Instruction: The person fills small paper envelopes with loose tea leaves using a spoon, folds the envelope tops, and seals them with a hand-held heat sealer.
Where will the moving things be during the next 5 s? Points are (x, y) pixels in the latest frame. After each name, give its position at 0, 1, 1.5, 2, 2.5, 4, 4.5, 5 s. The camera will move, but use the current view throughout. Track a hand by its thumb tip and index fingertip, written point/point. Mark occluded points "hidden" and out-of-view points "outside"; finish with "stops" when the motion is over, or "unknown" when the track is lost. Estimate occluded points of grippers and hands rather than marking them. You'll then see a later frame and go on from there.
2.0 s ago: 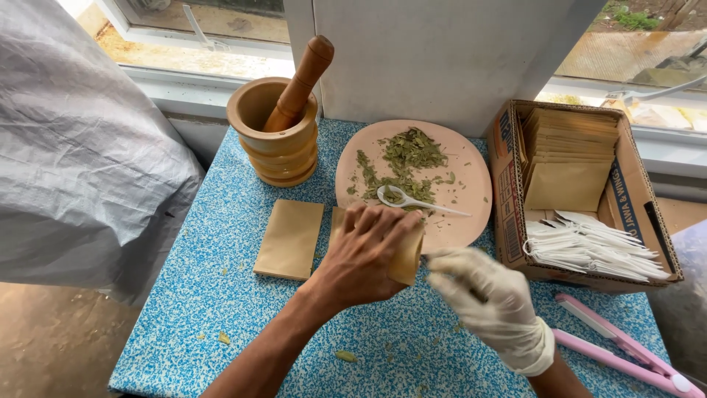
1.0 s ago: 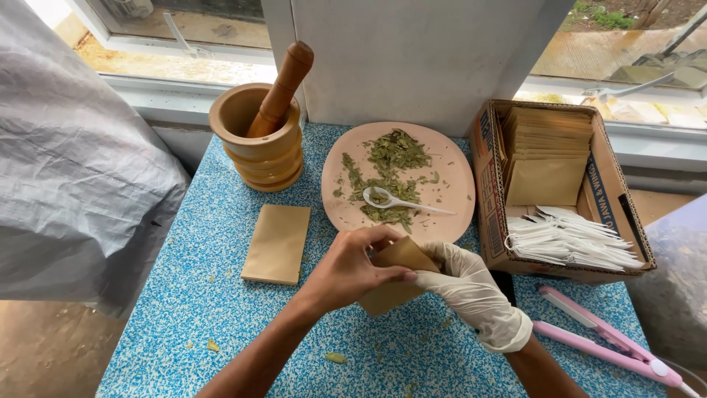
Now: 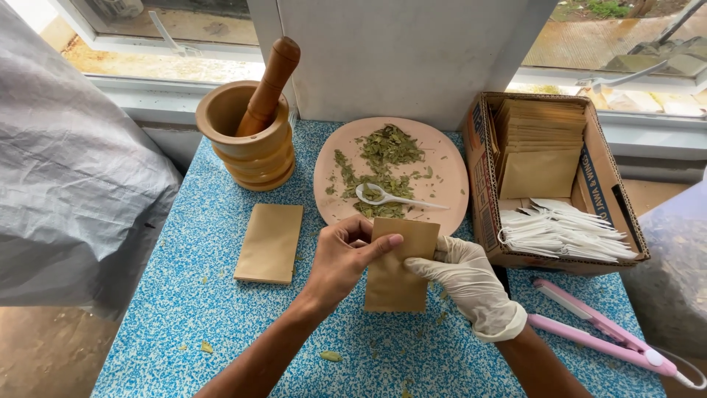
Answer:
brown paper envelope: (400, 264) (401, 246) (406, 254) (408, 262) (402, 273) (395, 269) (397, 284) (400, 284)
left hand: (399, 240)/(384, 246) (408, 242)/(398, 242) (414, 249)/(405, 248) (412, 252)/(404, 258) (410, 251)/(404, 255) (388, 230)/(385, 236) (408, 255)/(399, 256) (400, 258)/(390, 260)
right hand: (408, 263)/(405, 237) (406, 256)/(404, 247) (403, 256)/(410, 240) (414, 254)/(408, 244) (405, 263)/(410, 249) (407, 254)/(412, 249) (403, 257)/(411, 249) (407, 260)/(416, 257)

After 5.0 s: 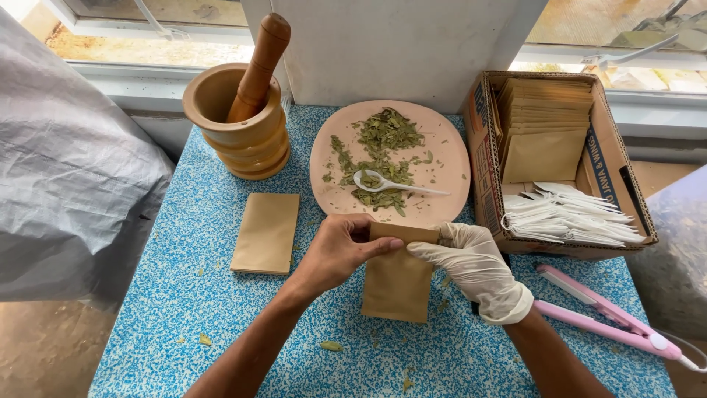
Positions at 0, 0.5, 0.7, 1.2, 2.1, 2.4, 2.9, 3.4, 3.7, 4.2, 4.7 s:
brown paper envelope: (399, 272) (404, 271) (403, 269) (404, 263) (406, 270) (406, 266) (411, 265) (408, 255) (413, 260) (412, 285) (409, 255)
left hand: (399, 245)/(388, 248) (399, 245)/(390, 246) (396, 241)/(387, 243) (396, 237)/(387, 239) (393, 220)/(390, 230) (409, 245)/(404, 243) (406, 256)/(402, 247) (405, 243)/(401, 237) (409, 249)/(406, 239) (413, 276)/(407, 266) (401, 243)/(402, 236)
right hand: (407, 246)/(415, 243) (405, 247)/(416, 240) (407, 242)/(417, 234) (410, 238)/(418, 228) (409, 235)/(417, 230) (407, 235)/(414, 230) (409, 235)/(417, 227) (416, 235)/(421, 227) (418, 240)/(421, 233) (427, 266)/(426, 259) (535, 307)/(539, 284)

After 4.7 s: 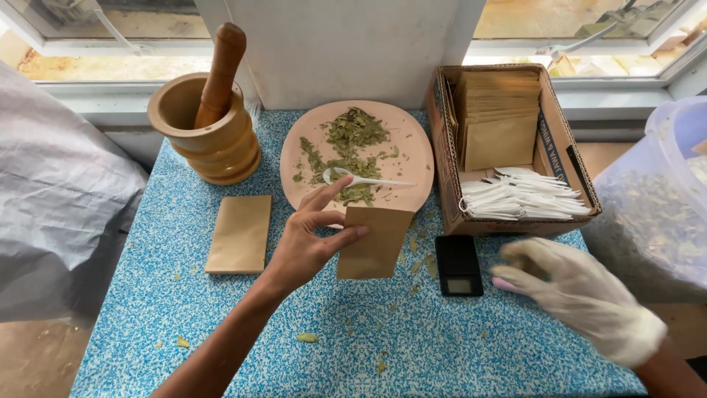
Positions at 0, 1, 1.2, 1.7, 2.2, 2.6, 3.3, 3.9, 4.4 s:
brown paper envelope: (373, 242) (360, 239) (358, 236) (374, 211) (372, 235) (377, 239) stops
pink hand-held heat sealer: (556, 287) (513, 239) (464, 213) (435, 193) (430, 214) (434, 224) stops
left hand: (364, 231)/(366, 225) (351, 229)/(351, 229) (351, 225)/(353, 222) (369, 196)/(366, 192) (372, 224)/(372, 216) (374, 230)/(375, 224) stops
right hand: (496, 282)/(500, 261) (482, 251)/(463, 216) (442, 227)/(436, 189) (401, 214)/(405, 170) (400, 236)/(405, 193) (404, 238)/(408, 205) stops

